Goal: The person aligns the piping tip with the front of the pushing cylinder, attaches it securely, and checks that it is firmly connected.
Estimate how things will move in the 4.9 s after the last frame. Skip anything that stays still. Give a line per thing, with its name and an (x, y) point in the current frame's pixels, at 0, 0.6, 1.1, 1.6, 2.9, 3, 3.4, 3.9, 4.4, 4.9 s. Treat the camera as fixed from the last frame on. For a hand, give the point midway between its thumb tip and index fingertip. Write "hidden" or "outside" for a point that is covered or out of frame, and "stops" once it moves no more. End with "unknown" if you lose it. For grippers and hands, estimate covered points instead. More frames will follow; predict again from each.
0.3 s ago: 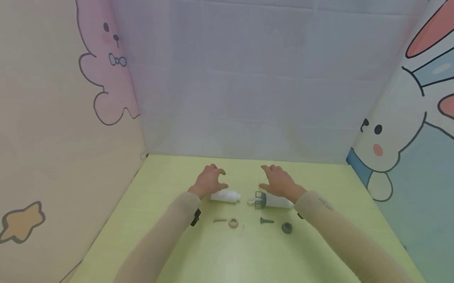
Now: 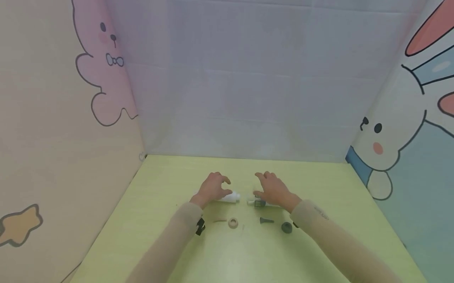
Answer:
pink piping tip: (219, 221) (219, 221) (219, 221) (219, 221) (220, 216) (220, 216) (222, 212) (230, 209) (235, 212) (238, 214)
pink coupler ring: (233, 223) (233, 223) (233, 223) (233, 223) (233, 219) (233, 219) (237, 215) (241, 211) (241, 214) (241, 216)
left hand: (230, 189) (230, 203) (225, 210) (221, 217) (218, 219) (218, 218) (220, 215) (229, 213) (235, 215) (236, 217)
right hand: (254, 183) (245, 196) (241, 205) (232, 216) (229, 220) (230, 220) (234, 213) (239, 212) (238, 216) (238, 218)

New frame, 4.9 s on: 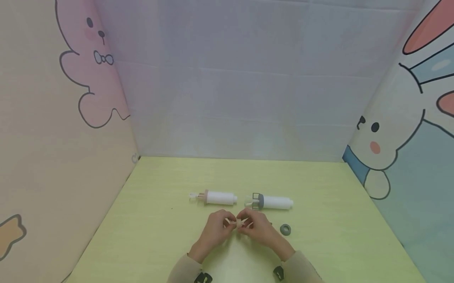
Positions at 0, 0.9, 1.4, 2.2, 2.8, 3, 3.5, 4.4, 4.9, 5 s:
pink piping tip: (236, 223) (239, 223) (241, 223) (243, 224) stops
left hand: (234, 224) (235, 226) (236, 224) (235, 224) (236, 224) (236, 224) (237, 223) (237, 223) (227, 202) (226, 199)

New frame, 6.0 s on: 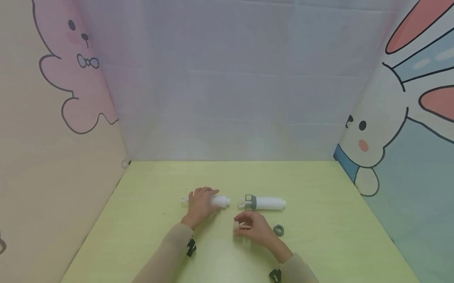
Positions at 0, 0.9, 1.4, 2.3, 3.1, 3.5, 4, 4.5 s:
white piping cylinder with pink cap: (213, 201) (212, 202) (212, 205) (219, 212) (222, 216) stops
pink piping tip: (243, 226) (244, 225) (244, 221) (248, 214) (249, 217) stops
pink coupler ring: (236, 226) (237, 224) (238, 220) (242, 213) (243, 216) stops
left hand: (218, 200) (218, 203) (218, 205) (227, 213) (229, 218) stops
right hand: (233, 227) (235, 226) (235, 221) (239, 215) (239, 218) (240, 217) (241, 215) (241, 214)

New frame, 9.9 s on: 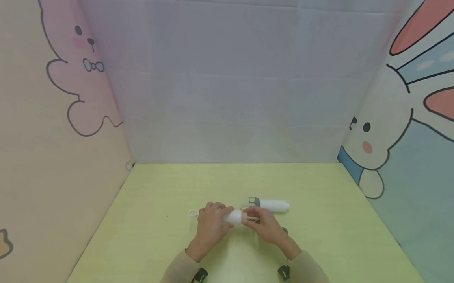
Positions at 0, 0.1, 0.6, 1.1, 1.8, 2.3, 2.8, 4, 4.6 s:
white piping cylinder with pink cap: (226, 216) (225, 215) (217, 212) (208, 210) (202, 212) (203, 212) (204, 212) stops
pink piping tip: (252, 218) (251, 217) (242, 212) (232, 210) hidden hidden hidden (228, 213) (227, 211)
pink coupler ring: (245, 217) (244, 216) (236, 212) (226, 210) (219, 212) (219, 212) (220, 211) (221, 212) hidden
left hand: (232, 218) (231, 217) (224, 212) (214, 211) (207, 212) (208, 212) (210, 211) (210, 209) (233, 212)
right hand: (242, 217) (241, 217) (233, 211) (225, 210) (218, 212) (219, 212) (219, 211) (233, 209) (270, 211)

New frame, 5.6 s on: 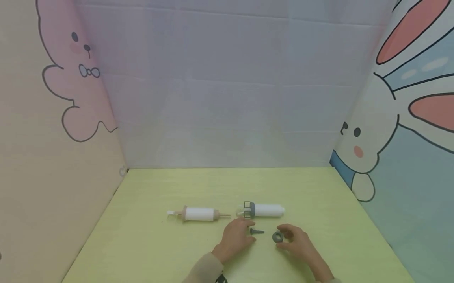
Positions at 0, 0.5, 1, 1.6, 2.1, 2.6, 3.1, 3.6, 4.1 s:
gray piping tip: (257, 232) (256, 232) (256, 232) (253, 225) (253, 222) (253, 220) (254, 221) (255, 224) (258, 224)
gray coupler ring: (278, 237) (277, 237) (277, 236) (273, 227) (268, 223) (263, 223) (260, 222) (255, 224) (253, 224)
left hand: (253, 232) (251, 234) (250, 231) (247, 225) (248, 222) (249, 222) (248, 222) (251, 224) (250, 225)
right hand: (276, 237) (275, 238) (274, 236) (270, 227) (266, 224) (260, 224) (257, 223) (253, 224) (251, 225)

